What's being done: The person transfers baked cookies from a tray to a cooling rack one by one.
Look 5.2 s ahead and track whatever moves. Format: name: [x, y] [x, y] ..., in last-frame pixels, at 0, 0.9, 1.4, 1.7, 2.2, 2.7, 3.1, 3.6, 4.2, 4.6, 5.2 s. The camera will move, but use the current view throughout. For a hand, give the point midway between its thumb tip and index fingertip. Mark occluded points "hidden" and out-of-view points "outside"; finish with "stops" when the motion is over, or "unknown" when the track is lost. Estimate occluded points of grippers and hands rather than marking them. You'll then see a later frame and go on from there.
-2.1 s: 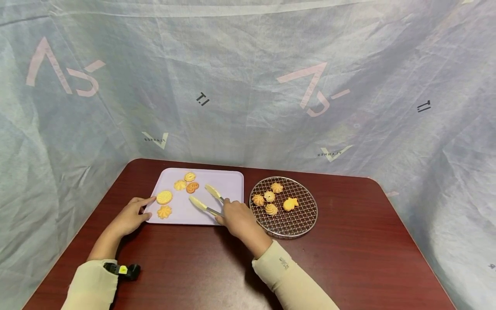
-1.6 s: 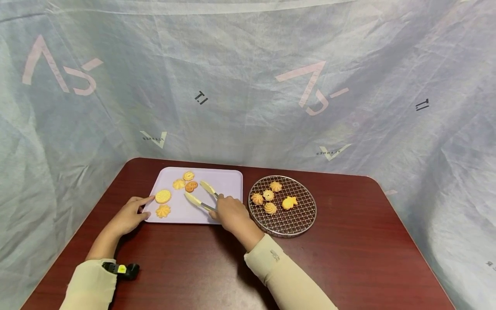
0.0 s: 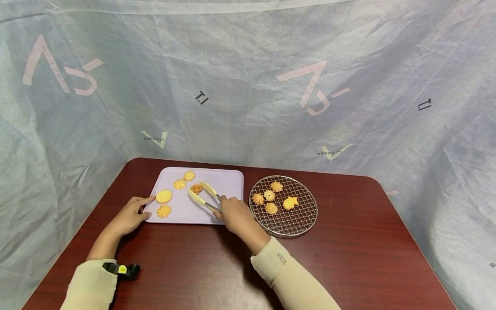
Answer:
metal tongs with yellow tips: [210, 201] [215, 205] [221, 207] [222, 208] [219, 210] [219, 212] [219, 212] [222, 205] [227, 202] [234, 201] [246, 202]
brown pretzel-shaped cookie: [197, 189] [201, 192] [206, 194] [206, 201] [206, 201] [207, 201] [208, 200] [213, 194] [217, 189] [223, 188] [236, 189]
right hand: [219, 212] [225, 216] [230, 217] [233, 217] [229, 220] [230, 220] [229, 216] [230, 211] [234, 209] [240, 209] [254, 214]

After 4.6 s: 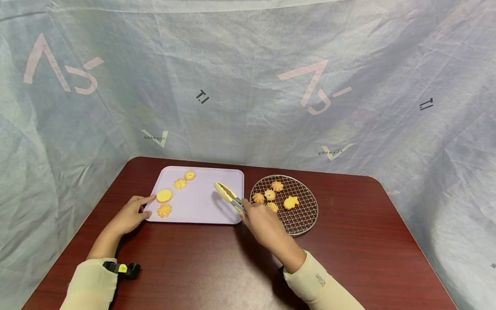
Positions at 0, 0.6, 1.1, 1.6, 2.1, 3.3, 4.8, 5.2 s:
metal tongs with yellow tips: [234, 201] [247, 202] [265, 204] [284, 202] [299, 200] [308, 199] [305, 199] [293, 199]
brown pretzel-shaped cookie: [224, 188] [237, 188] [255, 189] hidden hidden [291, 186] stops
right hand: [240, 209] [254, 214] [273, 213] [292, 211] [306, 207] [313, 205] [311, 207] [299, 205]

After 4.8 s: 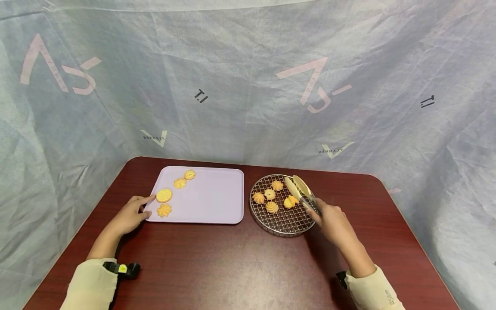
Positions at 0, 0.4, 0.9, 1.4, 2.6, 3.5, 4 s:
metal tongs with yellow tips: [305, 198] [292, 198] [275, 200] [255, 206] [215, 213] [190, 213] [183, 211]
right hand: [311, 206] [299, 204] [281, 206] [262, 213] [225, 223] [201, 223] [194, 221]

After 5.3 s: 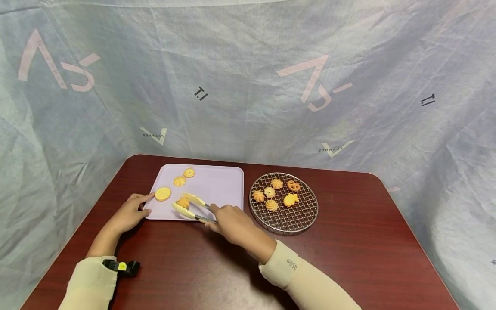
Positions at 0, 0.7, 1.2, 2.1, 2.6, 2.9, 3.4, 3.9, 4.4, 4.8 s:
metal tongs with yellow tips: [199, 211] [225, 217] [241, 221] [278, 226] [296, 230] [300, 232] [299, 231] [272, 224] [243, 217] [224, 214]
golden flower-shaped cookie: [183, 203] [206, 206] [222, 208] [258, 211] [275, 214] [280, 216] stops
right hand: [209, 220] [234, 221] [251, 227] [287, 234] [304, 237] [309, 240] [307, 238] [281, 230] [251, 225] [232, 223]

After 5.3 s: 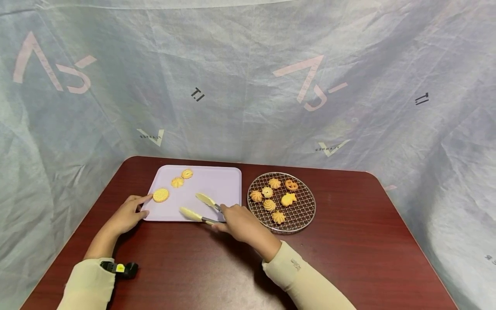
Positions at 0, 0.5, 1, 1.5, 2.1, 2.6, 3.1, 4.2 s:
metal tongs with yellow tips: [208, 213] [193, 210] [180, 205] [177, 202] [180, 203] [186, 207] [198, 210] [222, 214]
round flat yellow cookie: [160, 195] [160, 195] [160, 195] [161, 194] [164, 196] [170, 199] [181, 202] [204, 204]
right hand: [217, 222] [202, 218] [189, 213] [186, 210] [189, 212] [197, 216] [208, 220] [229, 220]

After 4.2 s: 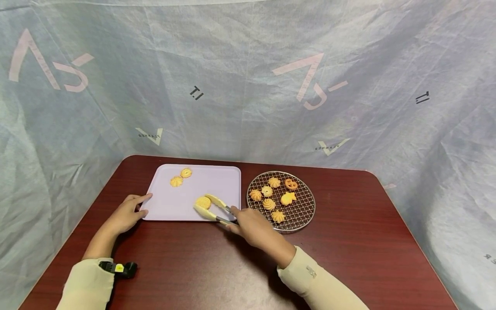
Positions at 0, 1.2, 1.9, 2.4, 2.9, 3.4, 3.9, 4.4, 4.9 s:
metal tongs with yellow tips: [222, 214] [263, 215] [299, 220] [314, 226] [315, 229] [315, 225] [295, 221] [266, 215] [241, 213]
round flat yellow cookie: [203, 203] [243, 200] [278, 202] [294, 208] [295, 213] stops
right hand: [228, 219] [272, 221] [307, 227] [323, 234] [324, 237] [325, 235] [304, 229] [276, 223] [250, 223]

